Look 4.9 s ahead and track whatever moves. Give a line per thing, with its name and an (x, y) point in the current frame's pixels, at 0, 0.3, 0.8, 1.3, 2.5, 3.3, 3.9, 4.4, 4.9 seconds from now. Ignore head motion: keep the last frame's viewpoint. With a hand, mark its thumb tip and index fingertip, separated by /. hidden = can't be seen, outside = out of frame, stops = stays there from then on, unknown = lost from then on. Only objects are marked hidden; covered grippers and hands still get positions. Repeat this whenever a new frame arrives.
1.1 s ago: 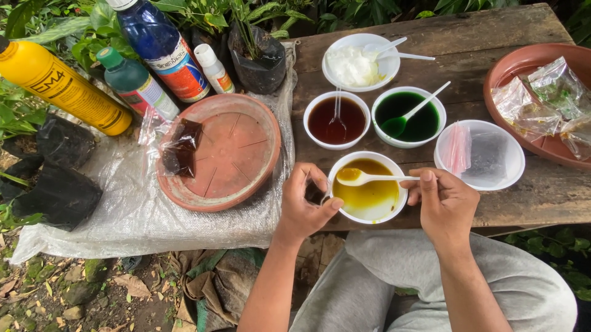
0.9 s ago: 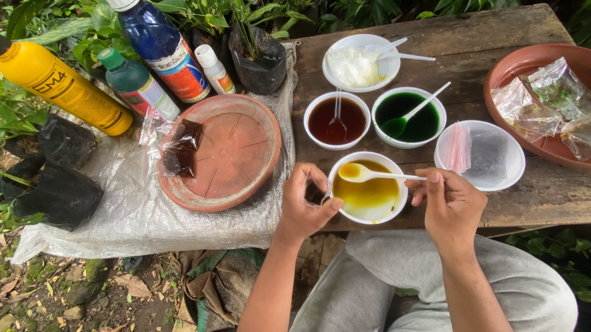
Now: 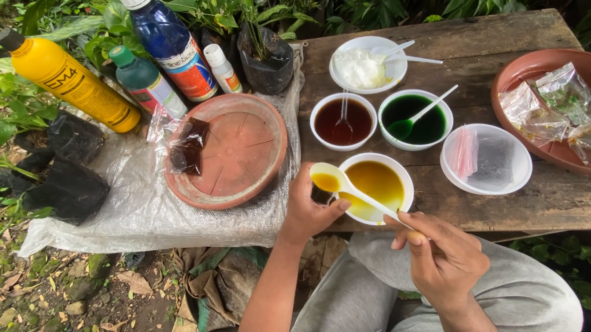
white plastic spoon with yellow stain: (362, 196) (362, 195) (387, 193) stops
small clear zip bag of dark liquid: (321, 194) (321, 192) (295, 198) (346, 257) (368, 274) (366, 271) (373, 264) (252, 206) (188, 175)
left hand: (348, 202)/(332, 175) (344, 200)/(332, 176) (298, 195)/(298, 180) (358, 301)/(342, 233) (365, 279)/(363, 276) (357, 273)/(357, 277) (364, 266)/(359, 270) unknown
right hand: (412, 232)/(402, 213) (418, 235)/(406, 217) (433, 186)/(422, 189) (369, 284)/(391, 251) (387, 280)/(375, 276) (390, 281)/(376, 270) (433, 280)/(411, 251) (550, 181)/(532, 175) (525, 178)/(515, 173)

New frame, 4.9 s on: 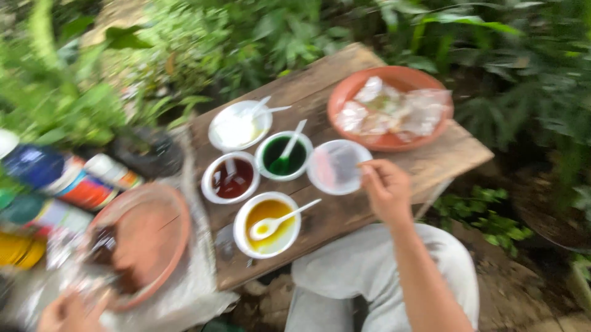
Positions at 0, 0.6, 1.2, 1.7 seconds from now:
small clear zip bag of dark liquid: (109, 280) (99, 295) stops
left hand: (74, 293)/(75, 296) (54, 313)/(62, 313) (54, 318)/(58, 318) (119, 318)/(133, 316)
right hand: (366, 167)/(360, 166) (393, 156)/(387, 157) (399, 157)/(399, 180) (409, 146)/(408, 151)

